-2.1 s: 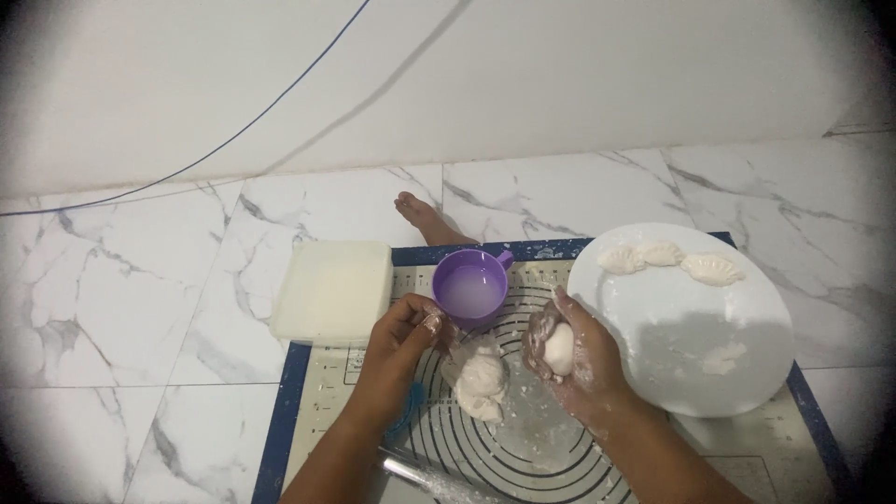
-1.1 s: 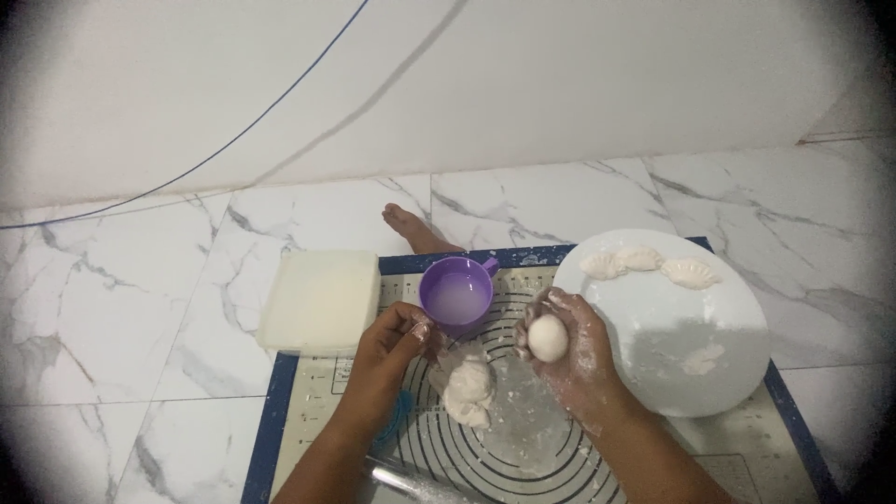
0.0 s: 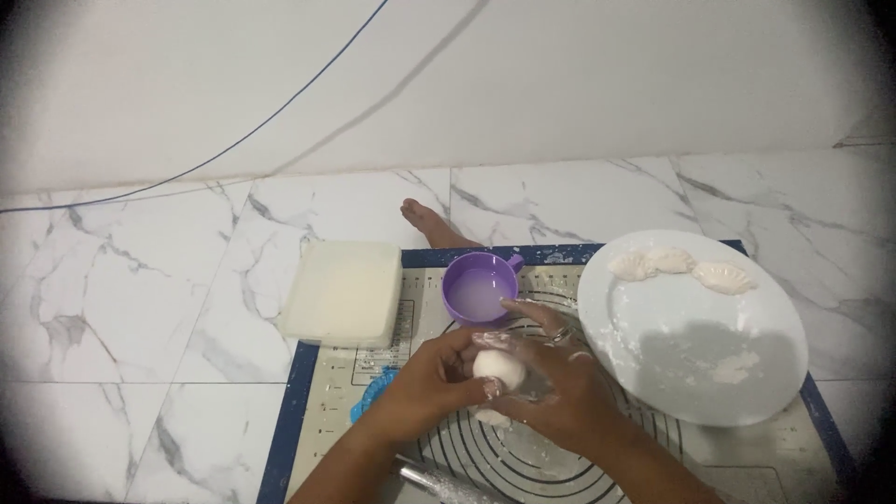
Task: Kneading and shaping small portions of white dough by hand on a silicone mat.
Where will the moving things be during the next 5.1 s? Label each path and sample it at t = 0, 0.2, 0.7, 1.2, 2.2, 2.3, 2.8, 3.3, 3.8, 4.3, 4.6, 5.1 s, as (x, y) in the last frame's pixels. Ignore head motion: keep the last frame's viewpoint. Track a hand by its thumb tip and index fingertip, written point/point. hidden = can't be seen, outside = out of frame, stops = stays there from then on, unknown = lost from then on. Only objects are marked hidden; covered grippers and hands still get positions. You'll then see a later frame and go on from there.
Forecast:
small white dough ball: (498, 370) (496, 366) (494, 366) (493, 367) (491, 365) (491, 364) (493, 340) (502, 342) stops
left hand: (492, 391)/(507, 346) (493, 392)/(505, 351) (492, 384)/(501, 356) (496, 383)/(503, 359) (494, 379)/(499, 355) (493, 374)/(500, 347) (477, 349)/(478, 318) (485, 367)/(483, 329) (484, 363)/(484, 329) (494, 370)/(486, 327) stops
right hand: (485, 407)/(485, 339) (488, 409)/(486, 341) (489, 403)/(487, 349) (488, 407)/(485, 347) (487, 407)/(485, 343) (489, 402)/(489, 340) (510, 352)/(500, 333) stops

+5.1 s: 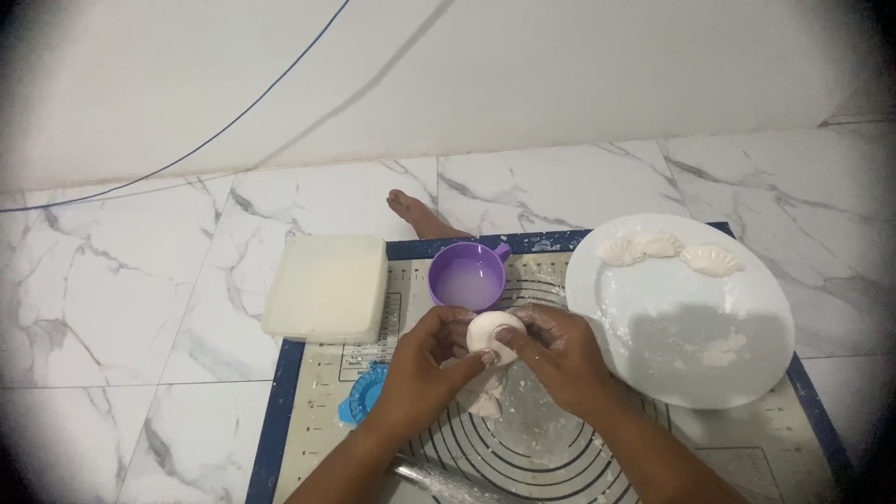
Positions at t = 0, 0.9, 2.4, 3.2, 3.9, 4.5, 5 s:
small white dough ball: (496, 337) (490, 342) (489, 350) (485, 337) (487, 337) (502, 343) (495, 284)
left hand: (486, 364)/(476, 323) (485, 361)/(477, 321) (484, 360)/(476, 311) (476, 348)/(474, 310) (478, 355)/(474, 304) (465, 341)/(472, 313) (409, 300)/(423, 293)
right hand: (504, 340)/(499, 325) (500, 338)/(499, 334) (502, 341)/(493, 335) (501, 345)/(494, 331) (504, 342)/(500, 323) (510, 340)/(501, 328) (499, 296)/(498, 272)

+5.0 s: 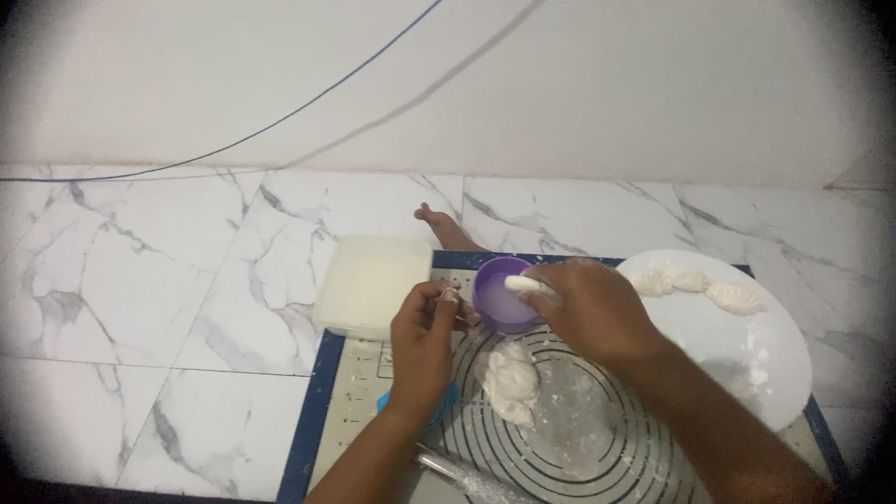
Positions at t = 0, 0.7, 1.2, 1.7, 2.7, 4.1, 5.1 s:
small white dough ball: (529, 286) (516, 266) (515, 269) (567, 279) (592, 330) (585, 322) (584, 341)
right hand: (533, 296)/(531, 275) (528, 266)/(524, 247) (525, 261)/(528, 248) (576, 243)/(558, 249) (591, 284)/(585, 305) (597, 286)/(581, 303) (577, 300)/(575, 312)

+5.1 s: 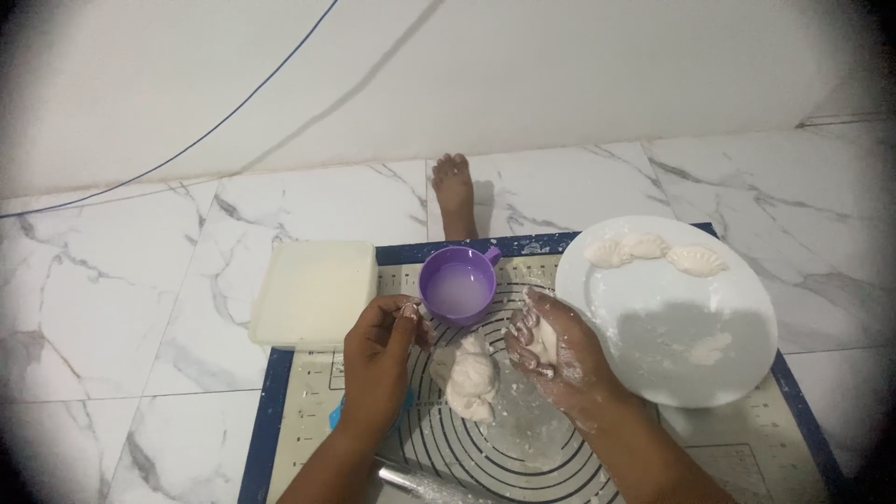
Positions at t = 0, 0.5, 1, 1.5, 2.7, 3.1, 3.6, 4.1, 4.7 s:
small white dough ball: (543, 343) (546, 328) (537, 331) (544, 351) (545, 337) (534, 337) (523, 325) (548, 347) (549, 337)
right hand: (535, 299)/(532, 312) (552, 287)/(548, 305) (531, 308)/(524, 290) (540, 295)/(546, 327) (543, 292)/(543, 317) (535, 299)/(524, 302) (545, 295)/(515, 294) (535, 293)/(539, 323) (551, 291)/(539, 322)

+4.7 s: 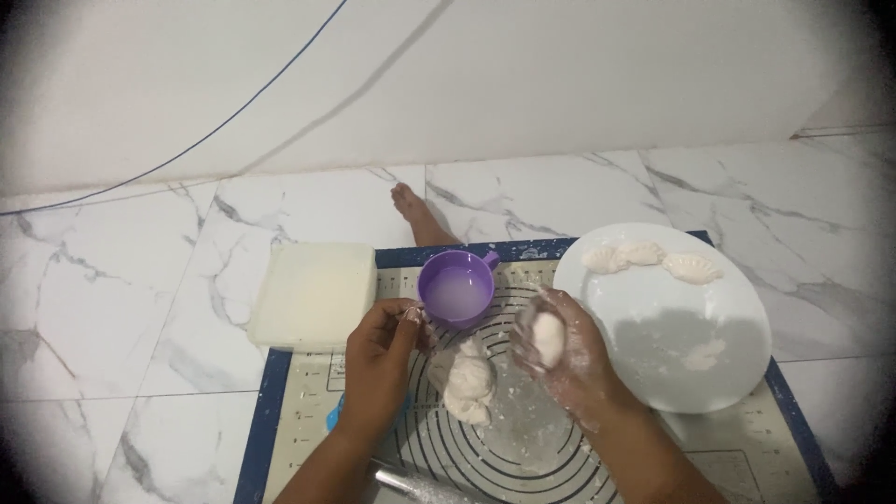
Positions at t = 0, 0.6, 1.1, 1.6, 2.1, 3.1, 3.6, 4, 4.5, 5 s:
small white dough ball: (547, 339) (534, 323) (533, 324) (541, 348) (439, 370) (417, 326) (397, 359) (409, 355) (391, 354) (407, 366)
left hand: (415, 318)/(425, 311) (418, 320)/(427, 313) (412, 317)/(423, 310) (414, 325)/(423, 313) (470, 379)/(464, 328) (405, 318)/(408, 287) (380, 300)/(397, 339) (397, 306)/(423, 341) (376, 301)/(395, 334) (398, 308)/(401, 362)
right hand: (549, 294)/(537, 324) (541, 297)/(517, 291) (545, 292)/(532, 292) (539, 293)/(540, 320) (565, 289)/(468, 293) (575, 282)/(522, 287) (570, 284)/(525, 290) (565, 282)/(523, 289) stops

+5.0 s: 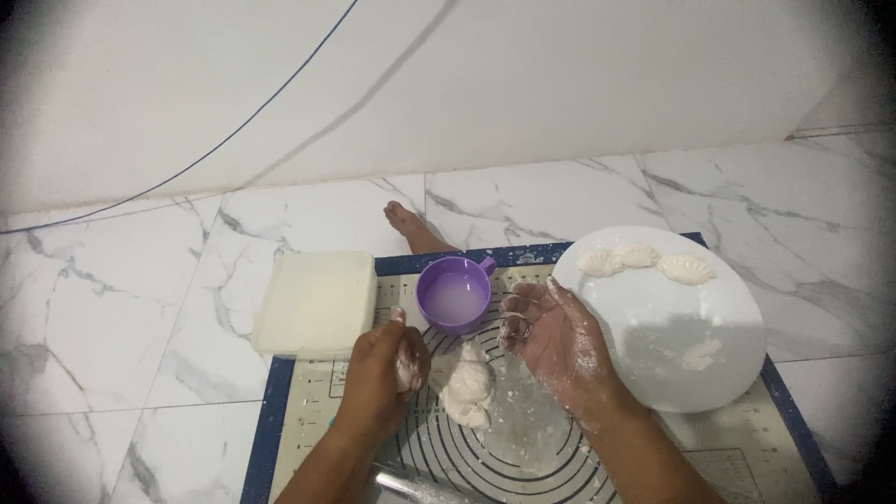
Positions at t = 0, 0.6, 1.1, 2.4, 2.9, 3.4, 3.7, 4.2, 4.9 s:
small white dough ball: (406, 367) (403, 359) (402, 369) (398, 355) (396, 373) (405, 361) (401, 374) (394, 343) (407, 339)
left hand: (396, 310)/(399, 363) (409, 325)/(412, 334) (394, 310)/(406, 361) (402, 317)/(405, 313) (349, 302)/(386, 362) (407, 321)/(410, 319) (395, 311)/(404, 353) (388, 311)/(410, 307) (391, 307)/(414, 307)
right hand: (555, 282)/(519, 289) (554, 286)/(521, 289) (552, 290)/(521, 291) (542, 292)/(514, 291) stops

